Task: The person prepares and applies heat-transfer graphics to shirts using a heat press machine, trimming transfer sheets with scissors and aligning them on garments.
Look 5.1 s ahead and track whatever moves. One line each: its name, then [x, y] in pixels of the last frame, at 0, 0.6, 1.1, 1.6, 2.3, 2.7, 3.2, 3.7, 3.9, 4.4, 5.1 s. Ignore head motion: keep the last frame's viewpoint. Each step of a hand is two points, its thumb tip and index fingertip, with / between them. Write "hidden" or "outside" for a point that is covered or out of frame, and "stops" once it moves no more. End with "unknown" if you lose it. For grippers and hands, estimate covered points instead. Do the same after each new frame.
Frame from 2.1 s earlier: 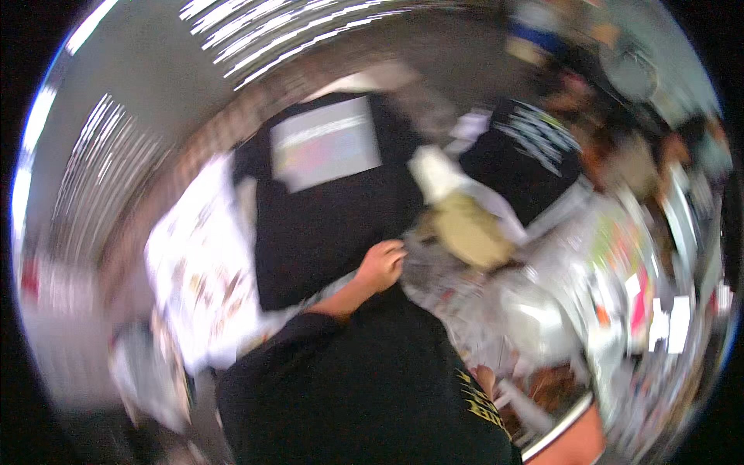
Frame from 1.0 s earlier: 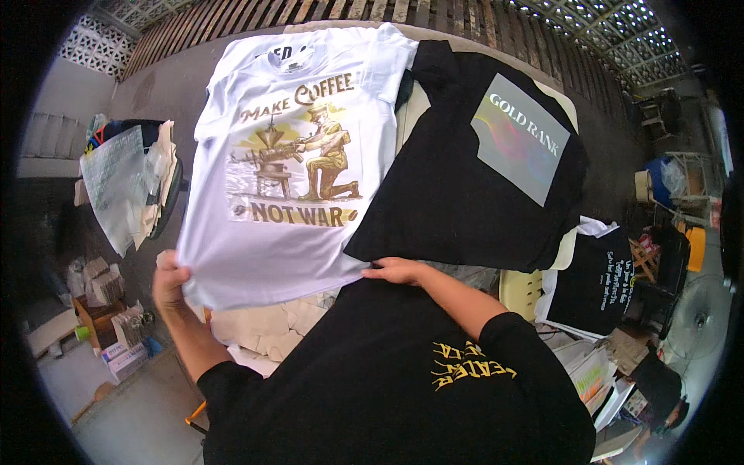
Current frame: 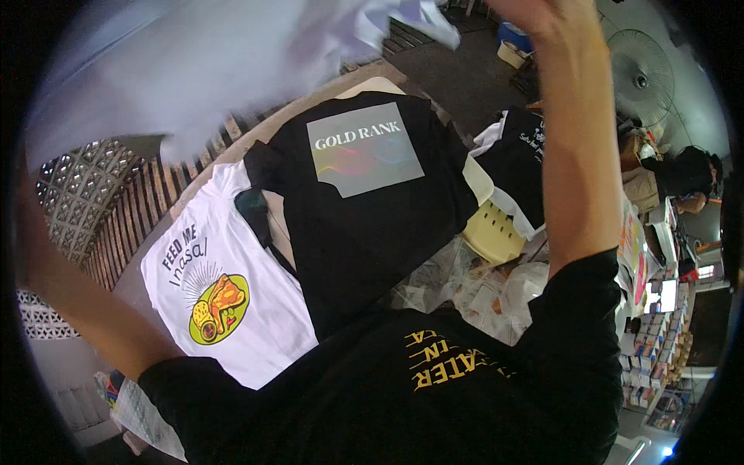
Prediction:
white "Make Coffee Not War" T-shirt: [221, 64] [369, 189] [428, 134] [428, 134] [428, 134] [428, 134] [428, 134] [428, 134] [428, 134] [428, 134] hidden
pink salted egg transfer sheet: [632, 256] [632, 256] [632, 256] [652, 259] [633, 241] [626, 243] stops
plain black T-shirt: hidden hidden hidden hidden hidden hidden [650, 382] [607, 360] [592, 372] [533, 447] [453, 410]
left hand: [70, 179]/[77, 164] [269, 283]/[261, 282] [539, 306]/[545, 300] [635, 254]/[632, 253] [626, 217]/[634, 224] [611, 209]/[618, 212] [617, 230]/[626, 237] [619, 334]/[620, 346] [610, 355]/[613, 363] [529, 432]/[535, 428] [487, 406]/[487, 412]
right hand: outside [453, 227]/[460, 234] [502, 347]/[498, 350] [585, 328]/[582, 329] [626, 292]/[625, 295] [648, 288]/[648, 288] [661, 394]/[660, 396] [586, 396]/[581, 408] [534, 391]/[529, 402] [512, 461]/[516, 464] [401, 421]/[395, 421]

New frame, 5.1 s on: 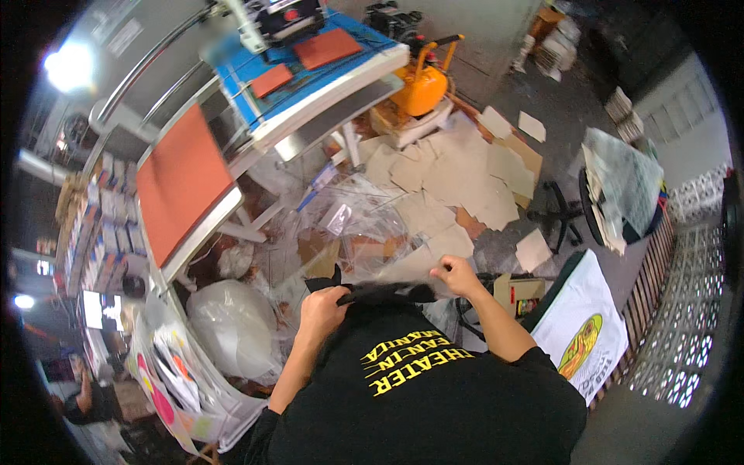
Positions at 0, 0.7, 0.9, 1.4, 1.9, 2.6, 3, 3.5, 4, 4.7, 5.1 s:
plain black T-shirt: [384, 294] [281, 293] [262, 291] [208, 260] [178, 195] [205, 203] [208, 211] [211, 214] [211, 214] [224, 219] [224, 219]
small orange silicone pad: [271, 80] [271, 80] [271, 80] [271, 80] [271, 80] [271, 80] [271, 80] [271, 80] [273, 85] [154, 171] [182, 167]
left hand: [346, 302]/[344, 292] [227, 310]/[194, 313] [228, 320]/[212, 318] [172, 301]/[172, 295] [119, 219]/[111, 216] [156, 260]/[165, 259] [165, 279]/[175, 278] [170, 288]/[173, 286] [151, 238]/[152, 235] [147, 178]/[147, 169] [176, 171]/[178, 165]
right hand: [437, 271]/[442, 270] [336, 271]/[340, 263] [308, 238]/[309, 233] [282, 190]/[274, 185] [192, 104]/[196, 92] [264, 146]/[265, 151] [282, 168]/[283, 173] [265, 251]/[269, 250] [267, 91]/[270, 73] [187, 176]/[185, 164] [185, 168]/[184, 162]

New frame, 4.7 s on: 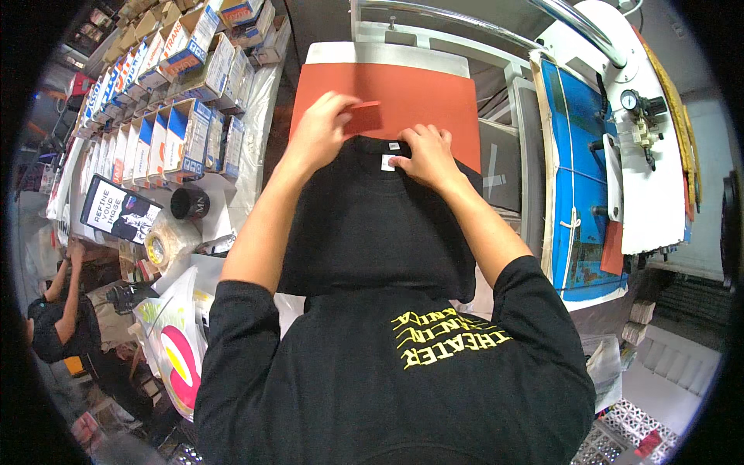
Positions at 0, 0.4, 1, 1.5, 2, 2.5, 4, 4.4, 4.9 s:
plain black T-shirt: [378, 221] [380, 223] [381, 222] [382, 219] [379, 230] [382, 215] hidden [393, 220] [393, 219]
small orange silicone pad: [363, 117] [389, 133] hidden hidden hidden hidden hidden hidden hidden
left hand: [346, 117]/[355, 102] [382, 136]/[387, 125] [368, 145]/[364, 138] [367, 187]/[372, 144] [375, 171]/[367, 137] [75, 180]/[74, 177] [104, 157]/[107, 154] [92, 156]/[94, 158] [96, 157]/[94, 157]
right hand: [396, 162]/[404, 141] [404, 153]/[410, 144] [408, 147]/[409, 141] [407, 165]/[415, 146] [383, 169]/[388, 149] [395, 167]/[402, 146] unknown

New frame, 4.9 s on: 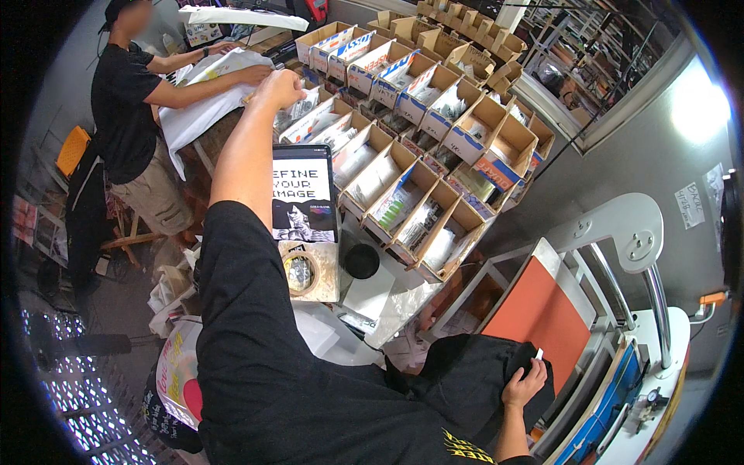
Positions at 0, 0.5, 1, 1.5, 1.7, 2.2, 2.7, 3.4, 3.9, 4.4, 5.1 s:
left hand: [297, 96]/[294, 92] [296, 106]/[300, 97] [274, 94]/[276, 90] [288, 96]/[281, 90] [309, 113]/[302, 114] [310, 119]/[297, 114] [286, 113]/[287, 118] [291, 108]/[286, 105] [286, 99]/[278, 99] [265, 104]/[277, 92] [276, 115]/[293, 84]

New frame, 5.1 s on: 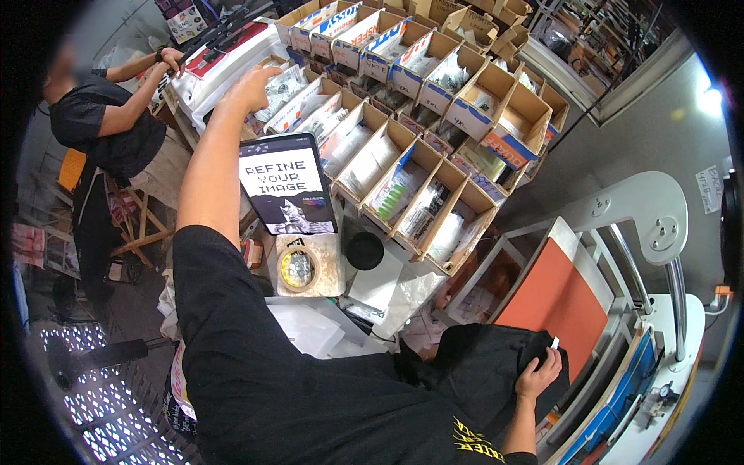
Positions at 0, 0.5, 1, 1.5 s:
left hand: [263, 103]/[278, 68] [286, 76]/[296, 73] [278, 88]/[283, 80] [277, 99]/[277, 94]

